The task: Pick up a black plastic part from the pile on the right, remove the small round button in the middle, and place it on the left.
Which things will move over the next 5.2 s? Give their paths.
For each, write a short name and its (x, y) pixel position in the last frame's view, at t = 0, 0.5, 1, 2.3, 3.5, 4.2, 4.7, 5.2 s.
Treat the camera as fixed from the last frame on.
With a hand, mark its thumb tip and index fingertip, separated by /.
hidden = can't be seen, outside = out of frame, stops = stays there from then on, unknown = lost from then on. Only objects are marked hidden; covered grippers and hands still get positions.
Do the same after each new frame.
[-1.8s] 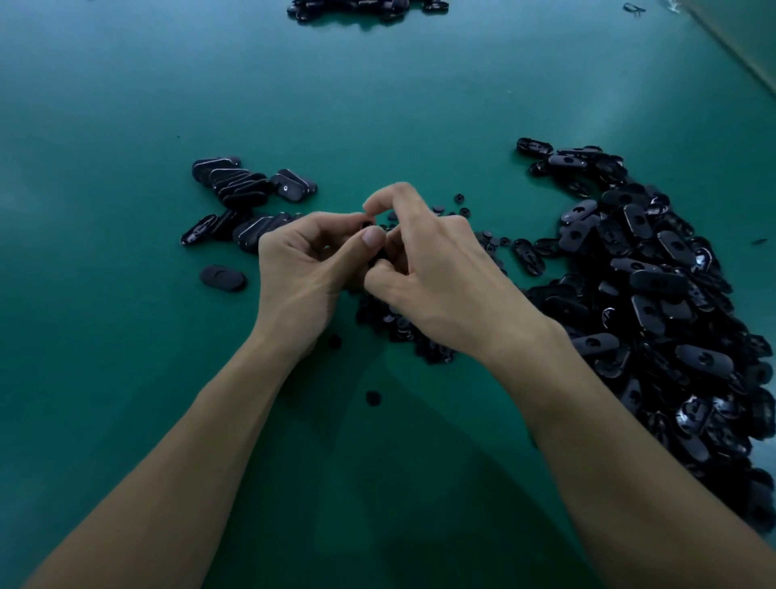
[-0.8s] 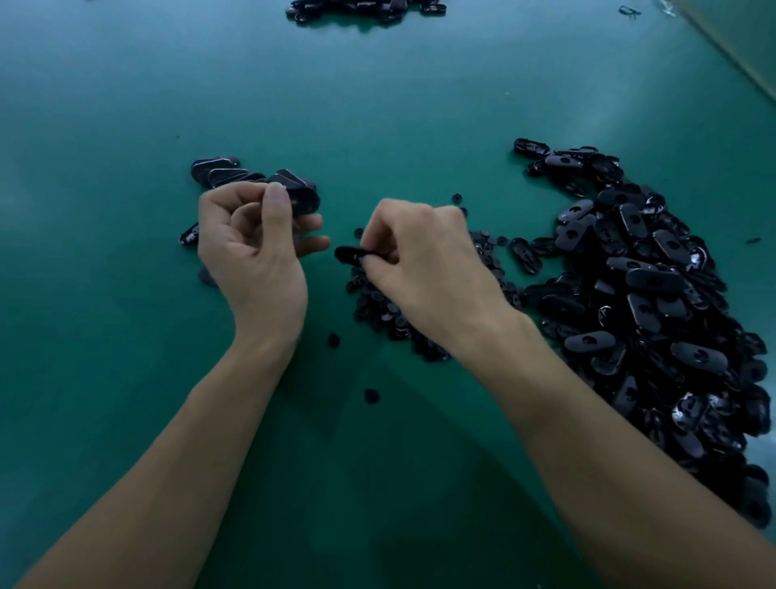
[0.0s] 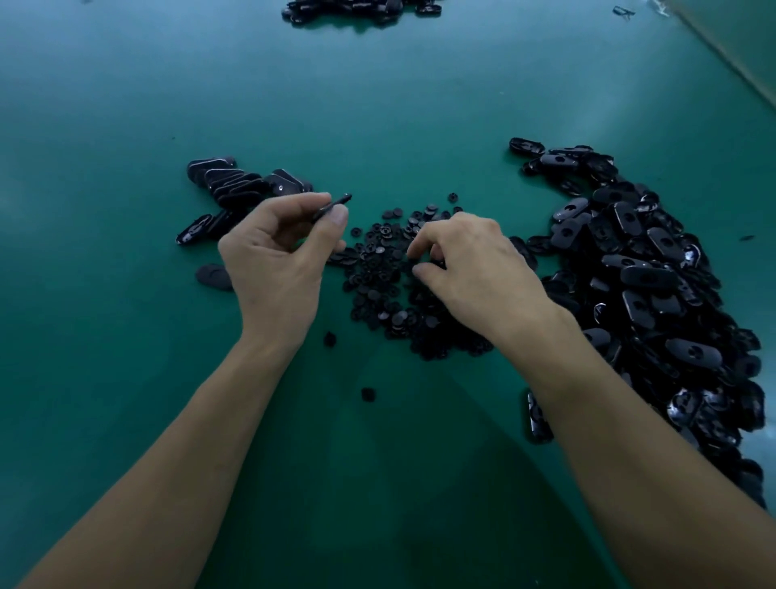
black oval plastic part: (331, 206) (335, 213) (341, 215) (358, 216) (364, 217) (364, 227) stops
left hand: (336, 207)/(330, 199) (333, 209)/(330, 197) (342, 218)/(328, 197) (357, 223)/(348, 201) (365, 232)/(360, 210) (367, 235)/(370, 207) stops
right hand: (417, 260)/(410, 250) (418, 228)/(412, 225) (396, 227)/(407, 245) (373, 216)/(370, 207) (385, 213)/(374, 212) (385, 216)/(373, 216) (382, 229)/(371, 226) (385, 222)/(377, 222)

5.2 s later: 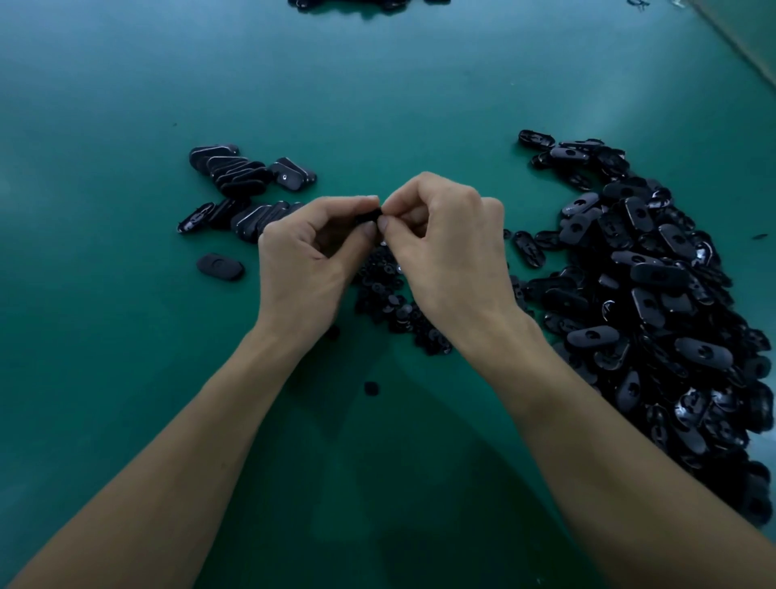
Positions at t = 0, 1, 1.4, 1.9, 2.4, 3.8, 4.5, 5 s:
black oval plastic part: (369, 217) (373, 216) (378, 219) (381, 222) (382, 224) (359, 204) (366, 223) (370, 220)
left hand: (374, 229)/(374, 199) (371, 224)/(369, 203) (375, 225)/(375, 208) (378, 227)/(378, 211) (386, 236)/(383, 214) (350, 212)/(346, 201) (382, 231)/(374, 217) (379, 229)/(370, 215)
right hand: (390, 213)/(382, 213) (389, 219)/(383, 189) (386, 220)/(385, 211) (394, 229)/(388, 215) (401, 230)/(394, 219) (414, 191)/(393, 194) (381, 217)/(373, 216) (393, 217)/(379, 214)

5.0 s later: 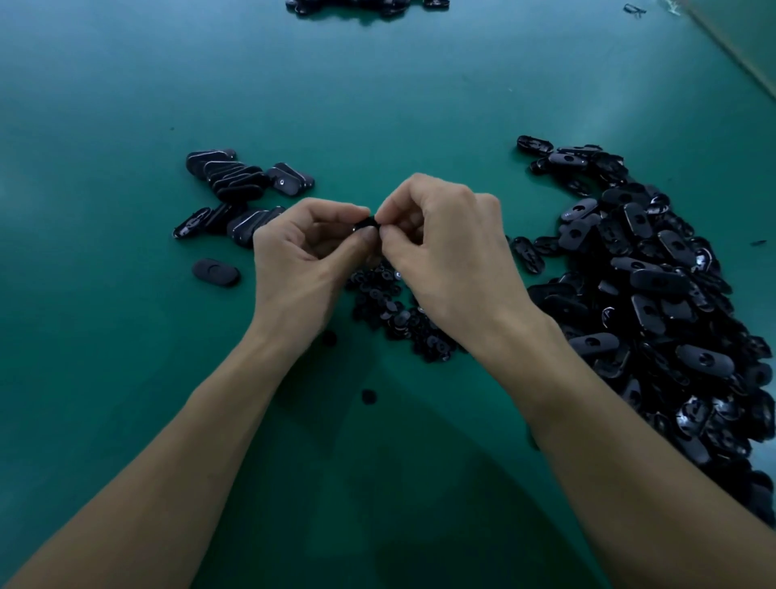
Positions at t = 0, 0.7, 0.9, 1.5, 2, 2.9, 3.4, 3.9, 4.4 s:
black oval plastic part: (366, 225) (352, 223) (353, 224) (378, 230) (376, 233) (276, 221) (265, 217) (251, 213) (251, 213)
black oval plastic part: hidden hidden hidden hidden hidden (327, 257) (334, 252) (360, 230) (356, 221)
left hand: (376, 235)/(367, 220) (369, 230)/(358, 211) (370, 228)/(360, 209) (383, 242)/(381, 221) (377, 243)/(374, 227) (283, 202)/(275, 196) (317, 197)/(319, 199) (364, 229)/(362, 208) (355, 223)/(345, 212)
right hand: (391, 222)/(376, 219) (387, 220)/(363, 207) (388, 220)/(361, 209) (395, 233)/(384, 225) (394, 235)/(381, 225) (348, 271)/(329, 246) (363, 246)/(343, 253) (377, 225)/(377, 209) (397, 256)/(400, 236)

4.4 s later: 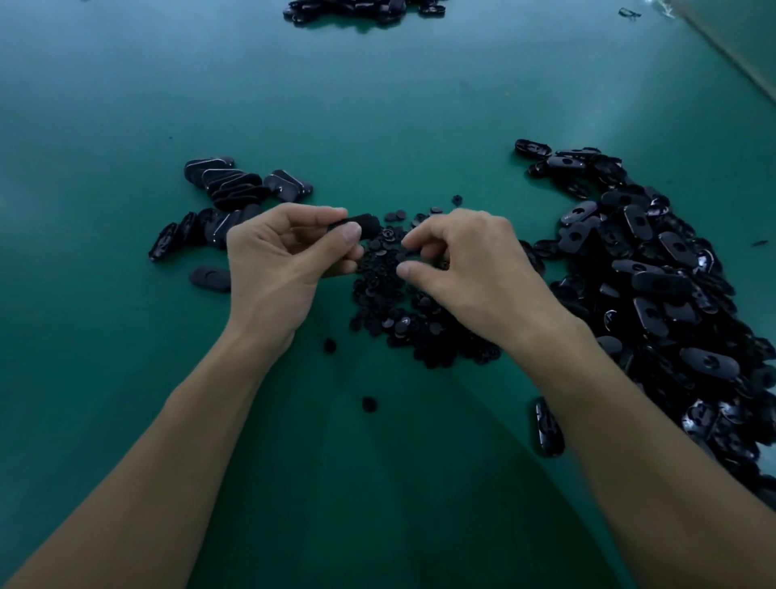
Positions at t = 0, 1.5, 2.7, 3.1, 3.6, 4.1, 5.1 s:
black oval plastic part: (355, 227) (356, 234) (365, 232) (354, 232) (374, 238) (377, 243) (276, 228)
left hand: (355, 229)/(344, 219) (369, 240)/(366, 225) (371, 244)/(368, 229) (364, 239)/(360, 226) (373, 245)/(369, 226) (379, 251)/(374, 234) (286, 215)/(268, 206)
right hand: (397, 261)/(400, 242) (367, 234)/(361, 220) (386, 232)/(376, 228) (378, 239)/(361, 226) (388, 241)/(379, 229) (388, 246)/(386, 241) (535, 217)/(533, 198)

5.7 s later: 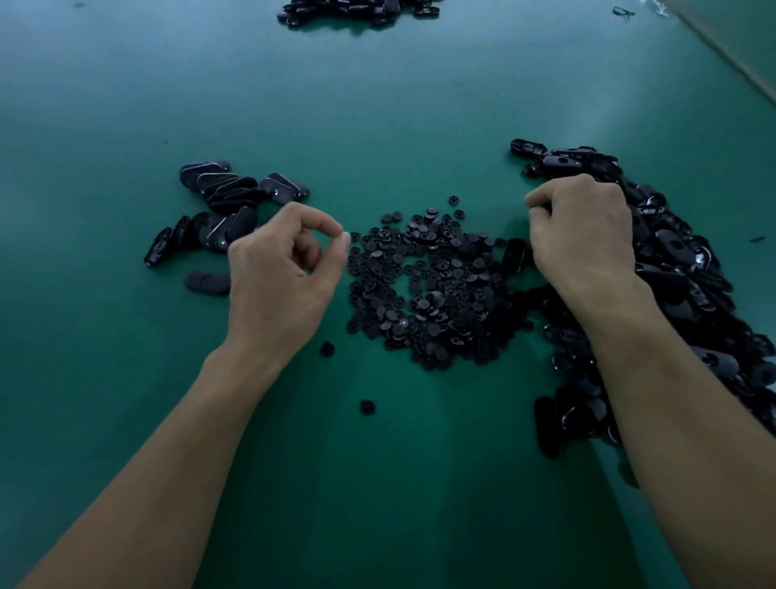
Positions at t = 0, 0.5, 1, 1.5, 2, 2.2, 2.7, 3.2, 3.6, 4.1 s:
black oval plastic part: hidden (391, 226) (377, 232) (368, 224) (339, 210) (348, 210) (356, 217) (358, 221) (359, 224) (355, 231)
left hand: (341, 229)/(336, 235) (343, 209)/(361, 217) (358, 223)/(357, 215) (372, 236)/(362, 213) (344, 222)/(333, 226) (344, 220)/(344, 215) (353, 222)/(351, 208) (353, 227)/(349, 209) (354, 231)/(350, 214) (368, 243)/(362, 220)
right hand: (546, 203)/(532, 192) (412, 210)/(394, 188) (372, 239)/(371, 222) (387, 229)/(377, 228) (397, 271)/(399, 254) (403, 264)/(400, 257) (402, 279)/(414, 278) (409, 239)/(407, 238) (406, 225)/(393, 226) (377, 230)/(368, 224)

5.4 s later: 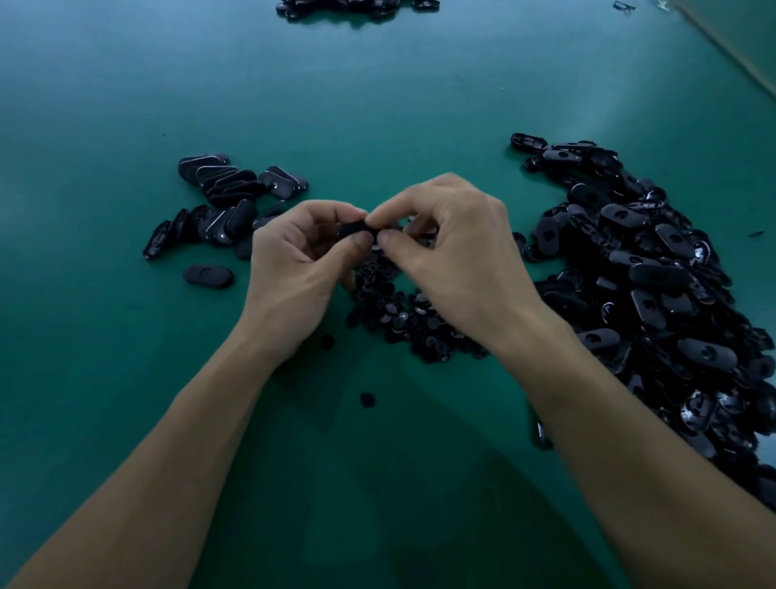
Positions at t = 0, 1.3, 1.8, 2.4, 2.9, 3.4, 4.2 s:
black oval plastic part: (355, 230) (365, 234) (279, 228) (278, 229) (264, 224) (264, 224) hidden
black oval plastic part: hidden hidden hidden hidden (525, 201) (372, 232) (374, 234)
left hand: (368, 236)/(364, 221) (361, 236)/(357, 217) (292, 202)/(291, 198) (291, 212)/(286, 202) (363, 225)/(357, 229) (383, 240)/(375, 241) (365, 223)/(361, 209)
right hand: (383, 229)/(365, 209) (405, 218)/(388, 202) (522, 210)/(514, 199) (510, 218)/(505, 216) (486, 197)/(483, 189) (374, 206)/(373, 221) (377, 243)/(387, 238)

